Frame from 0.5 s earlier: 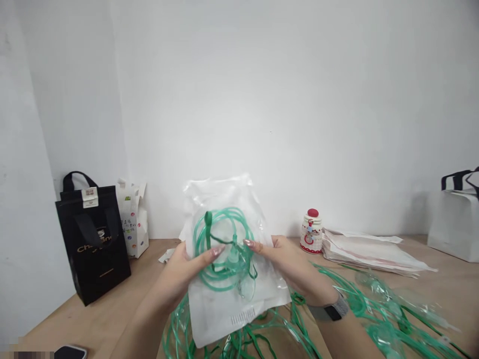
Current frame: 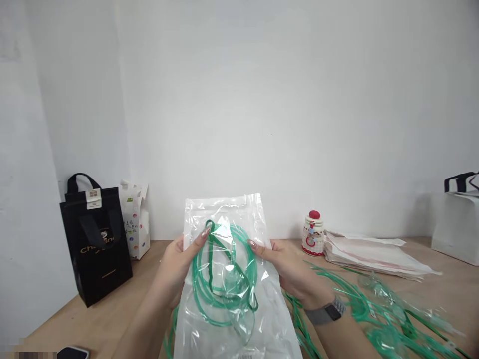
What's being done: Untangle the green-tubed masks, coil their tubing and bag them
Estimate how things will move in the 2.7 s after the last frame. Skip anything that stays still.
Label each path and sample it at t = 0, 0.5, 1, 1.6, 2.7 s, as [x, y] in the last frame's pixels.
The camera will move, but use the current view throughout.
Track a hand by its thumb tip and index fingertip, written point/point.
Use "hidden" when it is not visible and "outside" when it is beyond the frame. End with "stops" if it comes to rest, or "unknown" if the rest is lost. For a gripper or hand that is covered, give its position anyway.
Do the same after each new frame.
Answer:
white and clear pouch with coiled mask: [228, 279] [239, 255] [248, 222] [205, 231] [204, 227]
left hand: [212, 232]/[215, 233] [202, 238]/[207, 232] [236, 304]/[238, 280] [235, 283]/[232, 275] [307, 314]/[285, 283]
right hand: [252, 241]/[249, 253] [249, 244]/[248, 244] [258, 222]/[256, 218] [207, 243]/[204, 235] [241, 222]/[239, 219]

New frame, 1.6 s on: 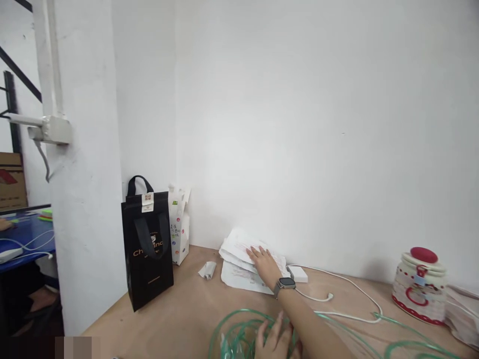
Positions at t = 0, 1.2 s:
white and clear pouch with coiled mask: [249, 249] [282, 270]
right hand: [250, 264]/[246, 253] [346, 276]/[346, 271]

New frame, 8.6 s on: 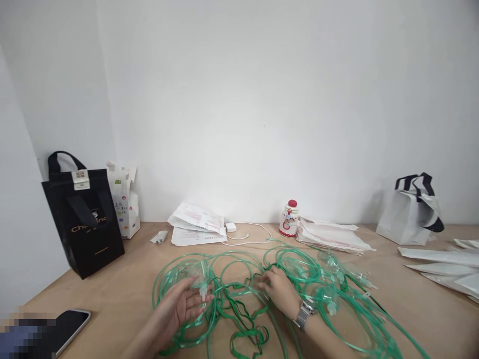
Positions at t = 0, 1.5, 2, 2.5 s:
clear oxygen mask with green tubing: [199, 282] [206, 284] [204, 288] [213, 316]
small metal nose clip strip: hidden [258, 268] [239, 292] [226, 310]
left hand: [200, 276]/[204, 279] [203, 270]/[212, 274] [200, 278]/[209, 275] [228, 325]/[216, 299]

